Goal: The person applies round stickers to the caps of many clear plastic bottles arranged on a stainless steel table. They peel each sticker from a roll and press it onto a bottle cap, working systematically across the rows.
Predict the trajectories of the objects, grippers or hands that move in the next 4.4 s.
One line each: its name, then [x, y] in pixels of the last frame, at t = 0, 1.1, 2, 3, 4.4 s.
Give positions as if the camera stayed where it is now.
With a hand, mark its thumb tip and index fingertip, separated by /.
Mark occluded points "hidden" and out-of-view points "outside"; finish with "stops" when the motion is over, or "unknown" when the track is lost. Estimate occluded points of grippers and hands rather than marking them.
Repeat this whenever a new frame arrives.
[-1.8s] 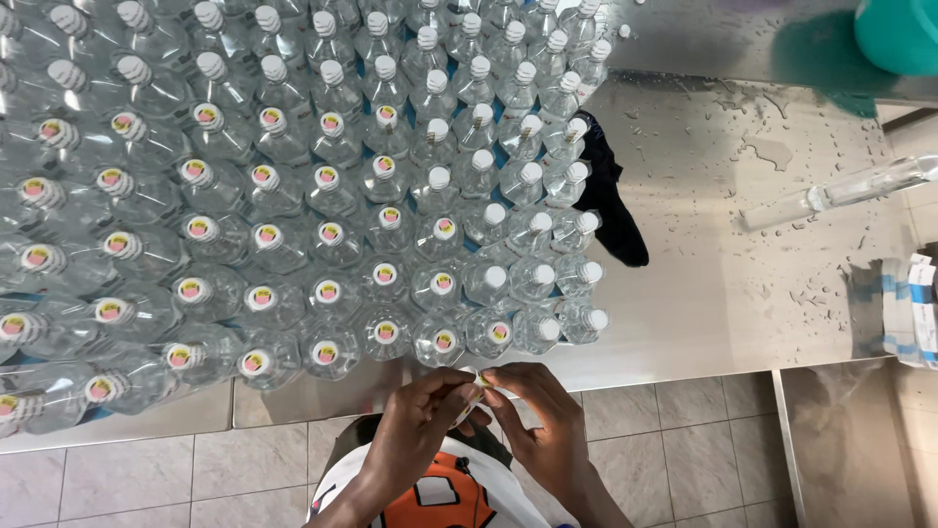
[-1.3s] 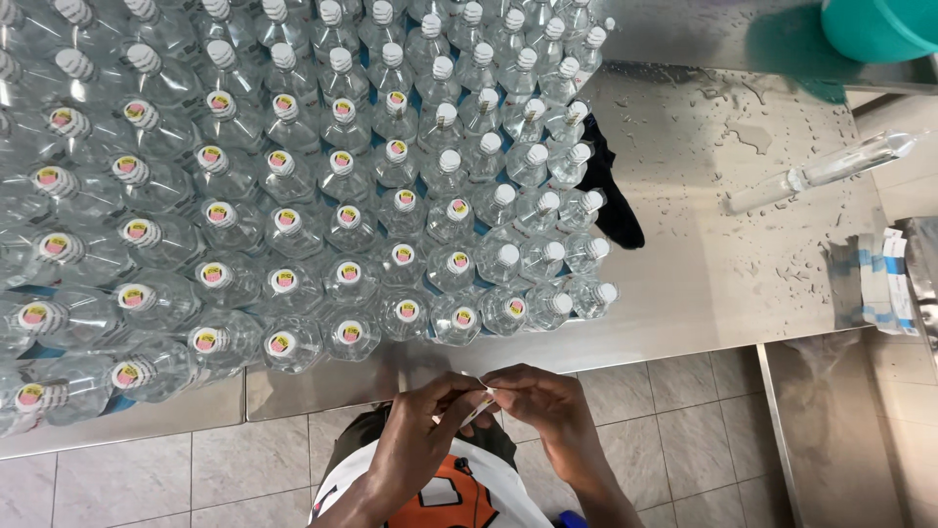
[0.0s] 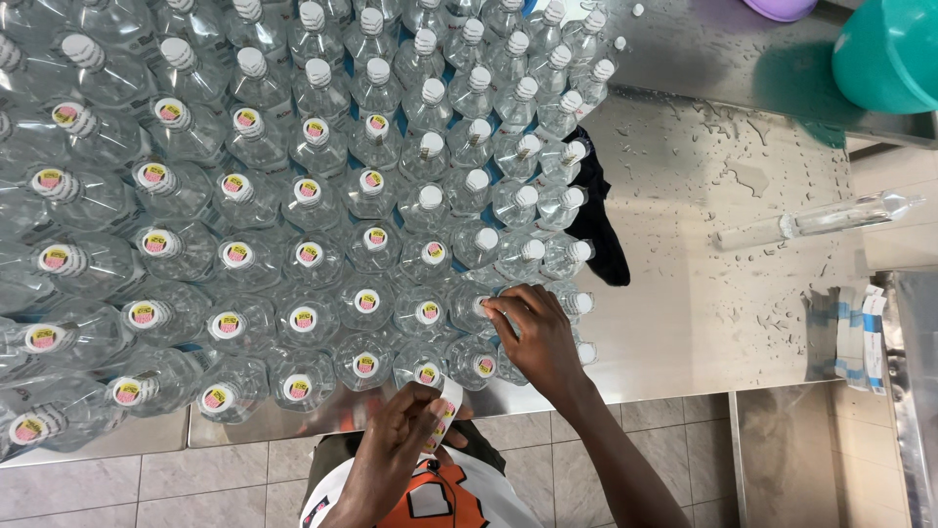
white sticker backing strip: [446, 408] [433, 388] [457, 423] [448, 393] [428, 372]
round pink and yellow sticker: hidden hidden [466, 410] [489, 236] [484, 238]
left hand: [442, 404]/[452, 412] [419, 388]/[429, 421] [457, 418]/[462, 419] [444, 412]/[450, 414] [417, 376]/[422, 406]
right hand: [488, 312]/[486, 307] [498, 348]/[489, 333] [476, 422]/[474, 417] [495, 240]/[494, 232] [494, 267]/[482, 261]

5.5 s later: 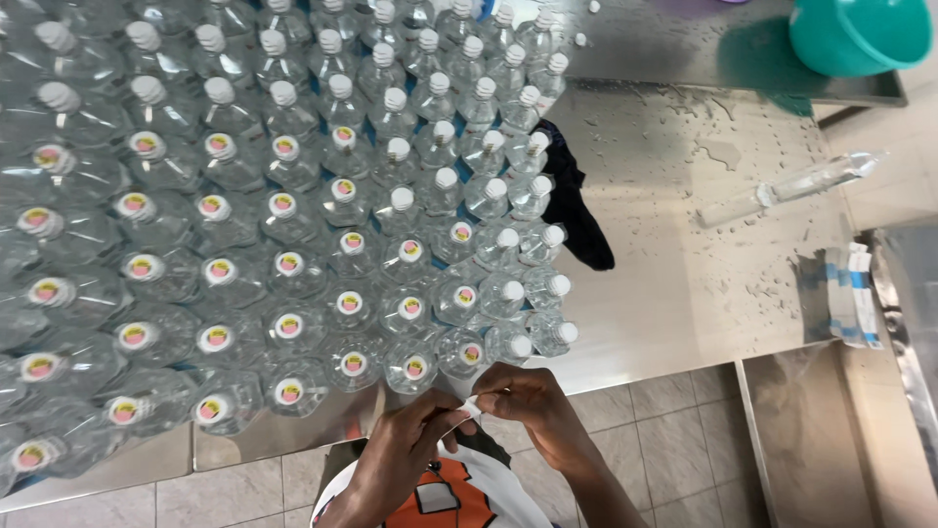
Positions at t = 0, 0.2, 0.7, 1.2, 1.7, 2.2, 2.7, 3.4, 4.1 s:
white sticker backing strip: [467, 409] [468, 407] [470, 402] [470, 400] [468, 403] [460, 392] [455, 401] [460, 458] [522, 408]
round pink and yellow sticker: [473, 402] [531, 364] [524, 346] stops
round pink and yellow sticker: hidden hidden hidden hidden hidden hidden hidden [469, 455] [581, 335]
left hand: [460, 415]/[464, 424] [464, 421]/[468, 427] [467, 415]/[468, 427] [467, 412]/[470, 424] [464, 417]/[468, 425] [440, 391]/[446, 426] [457, 415]/[464, 418] [445, 460]/[456, 466] [513, 420]/[521, 430]
right hand: [482, 401]/[475, 398] [541, 369]/[536, 368] [537, 347]/[534, 341] [528, 349]/[525, 343] [538, 352]/[522, 343] [540, 352]/[526, 343] [475, 414]/[473, 399] [477, 458]/[473, 454] [593, 338]/[592, 334]

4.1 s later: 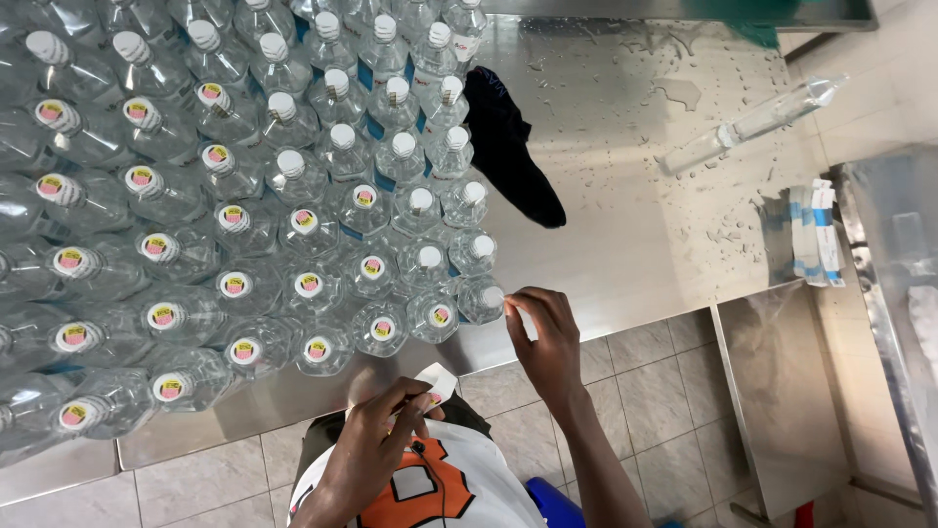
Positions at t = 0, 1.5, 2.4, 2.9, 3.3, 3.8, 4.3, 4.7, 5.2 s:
white sticker backing strip: [435, 384] [456, 356] [436, 376] [385, 387] [379, 393] [415, 352] [429, 335] stops
round pink and yellow sticker: hidden [456, 364] [457, 375] [410, 394] [405, 402] [486, 251] [483, 244] stops
left hand: [423, 398]/[436, 407] [452, 369]/[455, 384] [449, 383]/[455, 392] [405, 404]/[410, 413] [392, 409]/[397, 419] [410, 375]/[420, 388] [424, 358]/[432, 372] stops
right hand: [509, 303]/[507, 299] [515, 305]/[496, 294] [470, 377]/[459, 370] [418, 394]/[413, 391] [413, 400]/[405, 394] [496, 256]/[492, 249] [491, 248]/[484, 243] [484, 254]/[479, 246] [492, 248]/[481, 244]

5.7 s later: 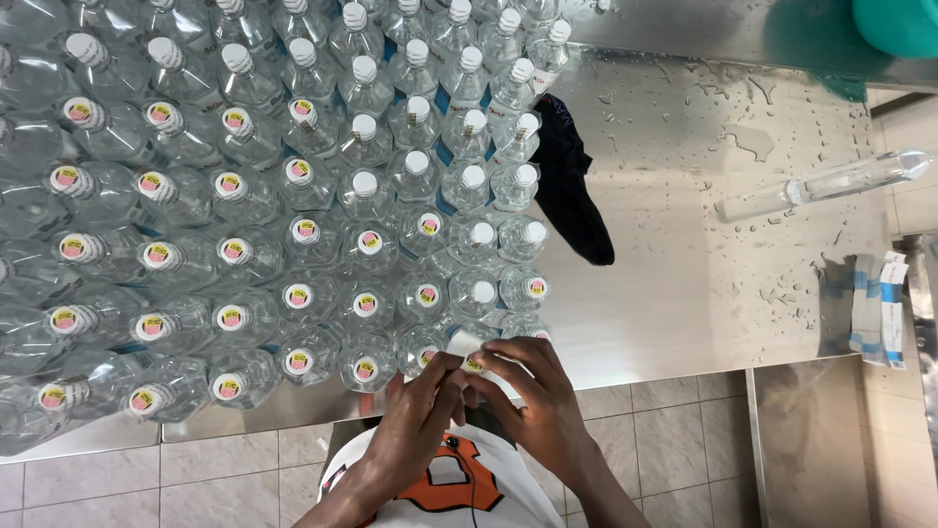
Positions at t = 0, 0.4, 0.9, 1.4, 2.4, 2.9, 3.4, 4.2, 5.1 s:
white sticker backing strip: [466, 351] [446, 371] [455, 360] [447, 363] [447, 364] [436, 357] [416, 365] [453, 349] [462, 350]
round pink and yellow sticker: [475, 362] [471, 379] [488, 349] [491, 291] [487, 292] stops
round pink and yellow sticker: hidden hidden hidden hidden hidden [432, 377] [439, 376] [497, 340] [539, 229]
left hand: [457, 378]/[468, 383] [462, 386]/[468, 388] [453, 388]/[462, 394] [439, 389]/[449, 403] [441, 388]/[448, 401] [421, 389]/[438, 395] [434, 387]/[443, 387] [452, 387]/[458, 390] [460, 380]/[464, 386]
right hand: [476, 378]/[476, 358] [478, 389]/[473, 376] [493, 352]/[485, 344] [494, 293]/[491, 286] [510, 293]/[488, 296] [519, 297]/[487, 291] [446, 394]/[443, 372] [505, 347]/[504, 346] [547, 234]/[544, 226]

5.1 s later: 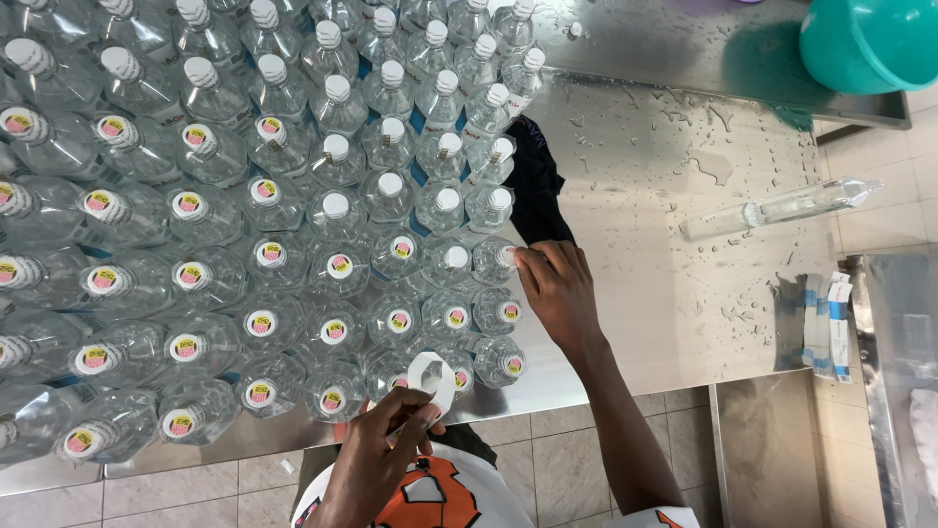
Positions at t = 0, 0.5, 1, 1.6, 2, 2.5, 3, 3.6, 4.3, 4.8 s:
white sticker backing strip: [432, 380] [430, 380] [429, 382] [418, 385] [419, 400] [417, 400] [419, 407] [424, 411] [422, 394] [426, 390]
round pink and yellow sticker: hidden hidden hidden [421, 396] [423, 404] [429, 415] [435, 421] [446, 412] [459, 257] [450, 259]
left hand: [430, 412]/[435, 417] [430, 413]/[435, 416] [424, 416]/[429, 422] [412, 407]/[430, 406] [418, 416]/[428, 419] [423, 426]/[433, 427] [429, 430]/[435, 432] [429, 428]/[434, 425] [412, 416]/[422, 422] [417, 411]/[425, 419]
right hand: [519, 260]/[516, 253] [528, 277]/[507, 256] [536, 286]/[507, 256] [433, 406]/[426, 389] [437, 427]/[431, 405] [442, 433]/[432, 421] [448, 443]/[434, 424] [454, 415]/[450, 412] [464, 258]/[464, 249] [454, 269]/[453, 261]

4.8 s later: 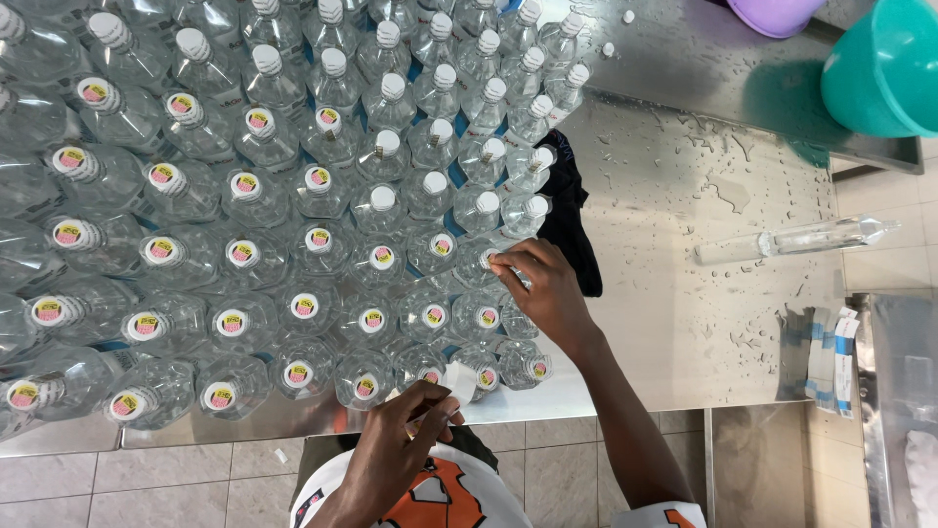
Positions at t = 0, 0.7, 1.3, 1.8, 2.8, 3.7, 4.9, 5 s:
white sticker backing strip: [459, 384] [455, 386] [439, 367] [429, 379] [438, 379] [438, 375] [423, 376] [419, 377]
round pink and yellow sticker: hidden hidden [440, 382] [444, 412] [496, 201] [487, 200] [477, 212] [477, 212]
left hand: [450, 403]/[455, 412] [444, 404]/[446, 415] [436, 395]/[441, 393] [440, 415]/[448, 414] [429, 424]/[434, 426] [427, 414]/[433, 421] [424, 411]/[433, 405] [432, 414]/[440, 409]
right hand: [493, 269]/[492, 262] [508, 265]/[494, 266] [448, 403]/[445, 378] [458, 418]/[454, 408] [504, 205]/[502, 194] [513, 225]/[488, 198] [435, 419]/[430, 398] [444, 419]/[435, 404]

